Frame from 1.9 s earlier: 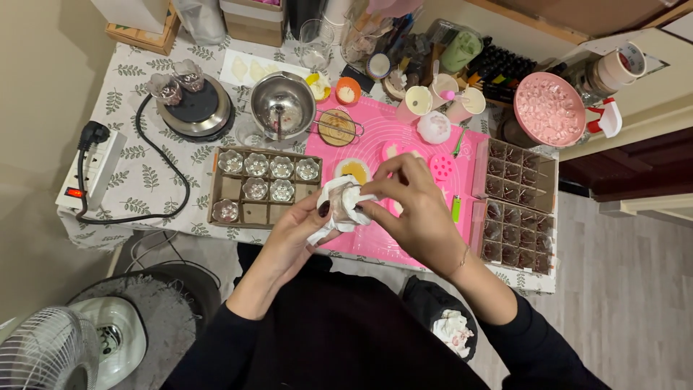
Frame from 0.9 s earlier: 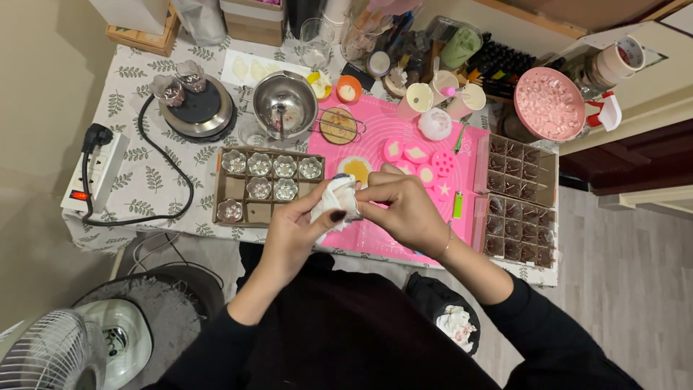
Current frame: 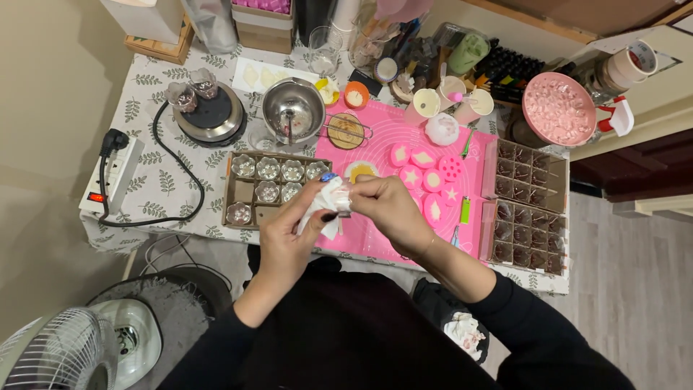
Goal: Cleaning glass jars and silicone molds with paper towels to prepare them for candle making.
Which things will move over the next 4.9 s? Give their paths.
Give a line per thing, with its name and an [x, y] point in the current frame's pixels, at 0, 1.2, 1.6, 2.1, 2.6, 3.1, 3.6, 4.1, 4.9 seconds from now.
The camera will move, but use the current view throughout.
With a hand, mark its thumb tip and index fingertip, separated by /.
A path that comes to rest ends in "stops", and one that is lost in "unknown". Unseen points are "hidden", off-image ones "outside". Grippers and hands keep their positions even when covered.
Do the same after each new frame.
small flower-shaped glass jar: [338, 198] [320, 202] [309, 196] [292, 182] [295, 181] [294, 177] [289, 173] [277, 182] [249, 166]
crumpled white paper towel: [321, 208] [307, 213] [295, 207] [277, 180] [280, 178] [282, 182] [274, 168] [264, 189] [236, 173]
pink-stained paper towel wad: [345, 198] [328, 202] [314, 195] [304, 187] [308, 185] [304, 178] [301, 180] [283, 183] [264, 172]
left hand: [323, 209]/[312, 178] [302, 198]/[317, 188] [294, 192]/[312, 192] [282, 187]/[283, 161] [277, 175]/[291, 162] [277, 170]/[299, 173] [275, 173]/[281, 152] [262, 174]/[282, 180] [238, 172]/[247, 150]
right hand: [349, 202]/[338, 203] [327, 208]/[325, 202] [314, 204]/[309, 194] [299, 183]/[291, 192] [301, 180]/[293, 185] [296, 179]/[290, 173] [293, 174]/[284, 173] [282, 187]/[281, 182] [262, 176]/[263, 171]

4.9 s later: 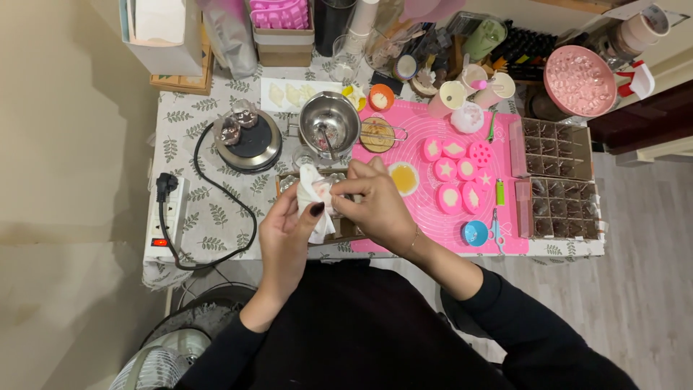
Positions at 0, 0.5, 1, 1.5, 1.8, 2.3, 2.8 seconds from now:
small flower-shaped glass jar: [322, 194] [333, 200] [336, 198] [331, 193] [359, 212] [472, 210] [521, 224]
crumpled white paper towel: [311, 203] [318, 200] [328, 205] [323, 198] [348, 214] [465, 212] [520, 221]
pink-stained paper towel wad: [328, 195] [342, 202] [357, 198] [424, 206] [445, 221] [508, 281] [481, 288]
left hand: [317, 202]/[313, 177] [320, 212]/[316, 181] [314, 199]/[334, 190] [316, 188]/[348, 183] [340, 197]/[368, 198] [469, 205]/[483, 214] [525, 220]/[526, 228]
right hand: [335, 201]/[334, 196] [343, 204]/[328, 204] [359, 192]/[347, 197] [429, 204]/[414, 190] [456, 224]/[440, 209] [511, 286]/[506, 279] [471, 300]/[468, 298]

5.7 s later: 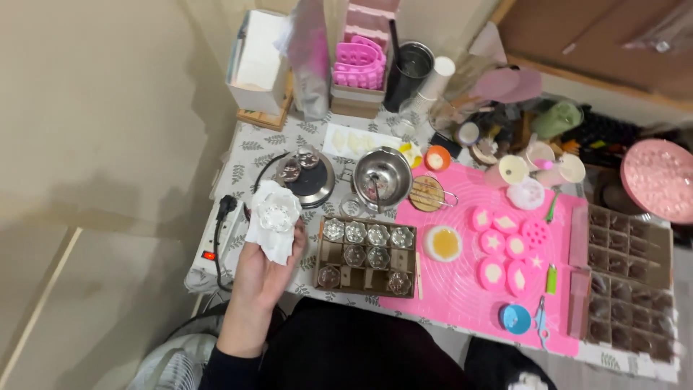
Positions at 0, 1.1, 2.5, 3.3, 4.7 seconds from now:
small flower-shaped glass jar: [277, 213] [171, 355] [57, 333] [83, 263] [80, 281]
crumpled white paper towel: [273, 222] [172, 367] [62, 345] [86, 276] [82, 292]
white paper towel sheet: hidden hidden [79, 128] [79, 128] [87, 115]
left hand: [259, 217]/[281, 202] [160, 368]/[170, 337] [44, 349]/[57, 320] [69, 278]/[88, 256] [61, 298]/[82, 271]
right hand: [474, 383]/[479, 382] [502, 260]/[497, 252] [406, 226]/[406, 215] [133, 162]/[132, 124] [153, 146]/[158, 135]

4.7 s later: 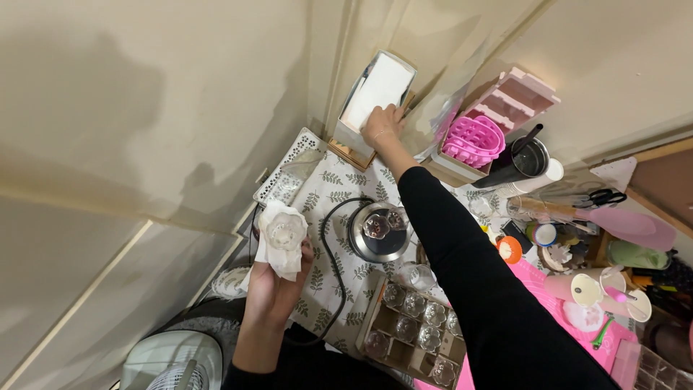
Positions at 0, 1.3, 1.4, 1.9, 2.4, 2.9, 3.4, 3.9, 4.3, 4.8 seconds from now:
small flower-shaped glass jar: [285, 231] [297, 228] [305, 228] [339, 222] [452, 297] outside outside outside hidden hidden
crumpled white paper towel: [280, 242] [294, 236] [301, 237] [333, 231] [439, 307] outside outside outside outside outside
white paper towel sheet: [378, 91] [391, 96] [394, 106] [478, 196] outside outside outside outside outside outside
left hand: [266, 236]/[288, 221] [280, 233]/[302, 220] [287, 230]/[307, 216] [319, 223]/[342, 211] [425, 290]/[454, 286] outside outside outside outside outside
right hand: [367, 131]/[375, 123] [406, 105]/[416, 78] [420, 105]/[424, 75] [526, 175]/[539, 138] outside outside outside outside outside outside

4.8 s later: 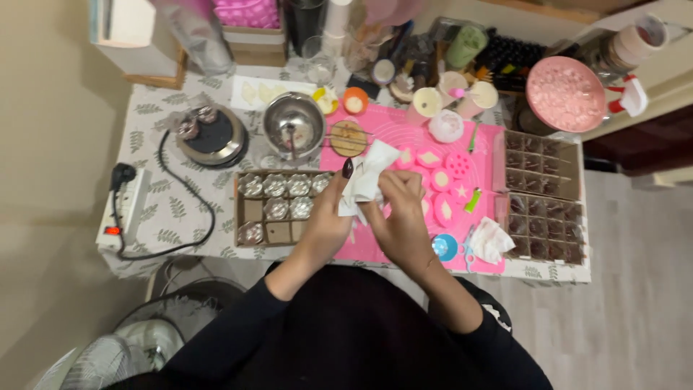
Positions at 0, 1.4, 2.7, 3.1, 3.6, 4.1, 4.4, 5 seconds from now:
small flower-shaped glass jar: hidden [311, 168] hidden hidden hidden hidden [299, 157] [296, 152]
crumpled white paper towel: [345, 202] [298, 174] [295, 155] [292, 142] [290, 134] [286, 140] [285, 143] [270, 143]
white paper towel sheet: [368, 173] [323, 163] [318, 164] [314, 159] [315, 154] [316, 163] [314, 164] [302, 162]
left hand: [354, 193]/[358, 164] [312, 191]/[293, 148] [303, 168]/[301, 148] [293, 169]/[279, 141] [295, 161]/[274, 135] [293, 170]/[278, 141] [290, 171]/[276, 148] [272, 151]/[266, 141]
right hand: [362, 194]/[361, 181] [314, 188]/[306, 169] [319, 186]/[307, 170] [309, 184]/[299, 168] [311, 178]/[302, 162] [313, 184]/[303, 172] [309, 190]/[300, 177] [295, 187]/[285, 170]

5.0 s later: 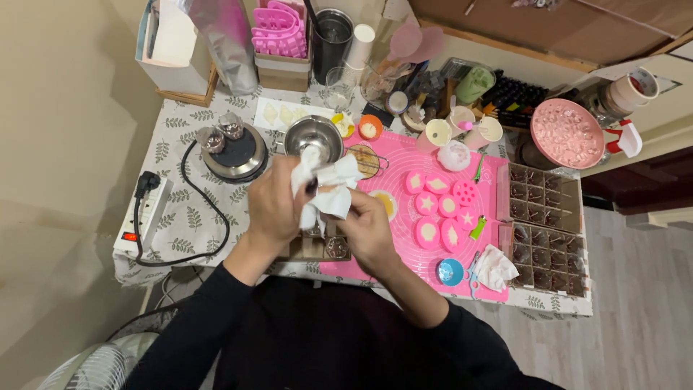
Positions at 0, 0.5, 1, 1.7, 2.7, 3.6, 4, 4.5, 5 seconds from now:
small flower-shaped glass jar: [328, 178] [326, 173] [327, 177] hidden hidden hidden [349, 186] [344, 226] [348, 226]
crumpled white paper towel: [307, 168] [317, 152] [317, 159] [312, 157] hidden [308, 163] [287, 174] [207, 216] [211, 213]
white paper towel sheet: [336, 187] [335, 182] [339, 177] [330, 175] [344, 211] [324, 188] [348, 180] [342, 228] [408, 233]
left hand: [310, 176]/[302, 166] [310, 170]/[303, 146] [310, 148]/[330, 151] [298, 153]/[306, 147] [333, 208]/[316, 174] [298, 178]/[299, 163] [286, 189]/[275, 185] [207, 206]/[202, 215] [196, 202]/[206, 206]
right hand: [327, 210]/[319, 194] [337, 193]/[334, 173] [346, 193]/[332, 176] [327, 194]/[321, 182] [349, 219]/[341, 200] [329, 194]/[321, 182] [353, 190]/[348, 189] [347, 238]/[342, 228] [412, 231]/[412, 234]

